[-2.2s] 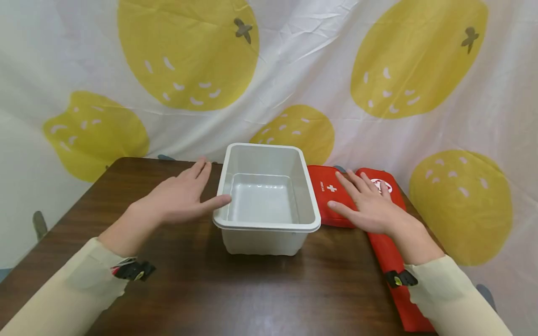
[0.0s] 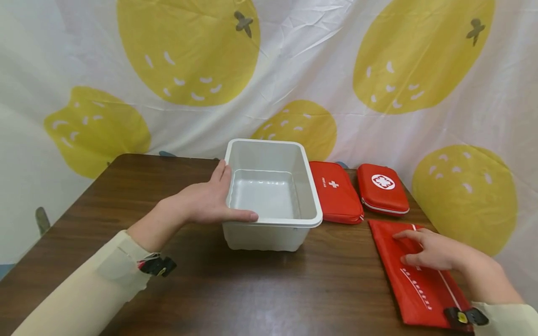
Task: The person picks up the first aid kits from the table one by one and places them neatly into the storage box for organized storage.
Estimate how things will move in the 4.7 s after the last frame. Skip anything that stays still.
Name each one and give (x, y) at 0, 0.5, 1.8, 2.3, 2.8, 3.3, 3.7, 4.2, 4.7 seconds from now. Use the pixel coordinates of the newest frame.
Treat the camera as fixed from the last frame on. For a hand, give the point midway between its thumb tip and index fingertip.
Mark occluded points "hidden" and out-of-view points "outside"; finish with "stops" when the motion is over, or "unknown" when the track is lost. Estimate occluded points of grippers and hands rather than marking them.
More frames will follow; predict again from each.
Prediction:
flat red pouch with white zipper: (416, 272) (416, 272) (416, 270) (418, 270) (414, 263) (411, 260) (411, 261) (413, 250) (394, 232)
right hand: (393, 244) (394, 239) (413, 235) (413, 240) (412, 234) (410, 226) (408, 226) (413, 215) (396, 201)

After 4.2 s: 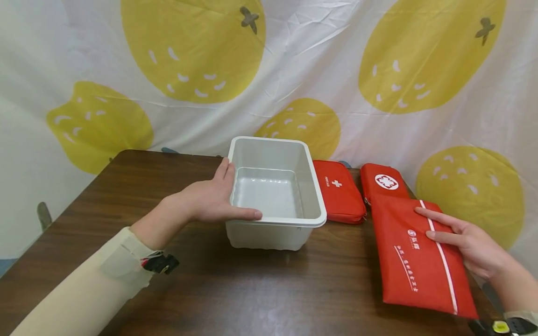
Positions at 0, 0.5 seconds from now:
flat red pouch with white zipper: (417, 251) (398, 233)
right hand: (417, 217) (400, 202)

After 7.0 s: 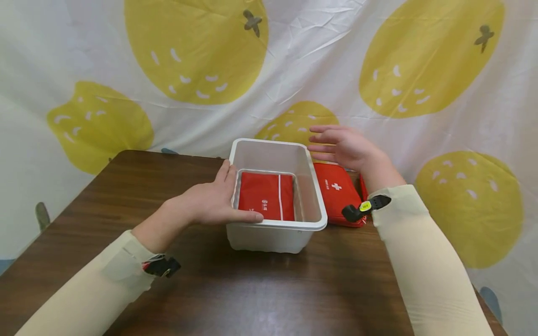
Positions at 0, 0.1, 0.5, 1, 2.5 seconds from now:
red first aid bag with white cross: (337, 192) (337, 192) (337, 192) (336, 193) (339, 207)
right hand: (314, 136) (323, 142) (336, 166) (335, 193) (335, 216)

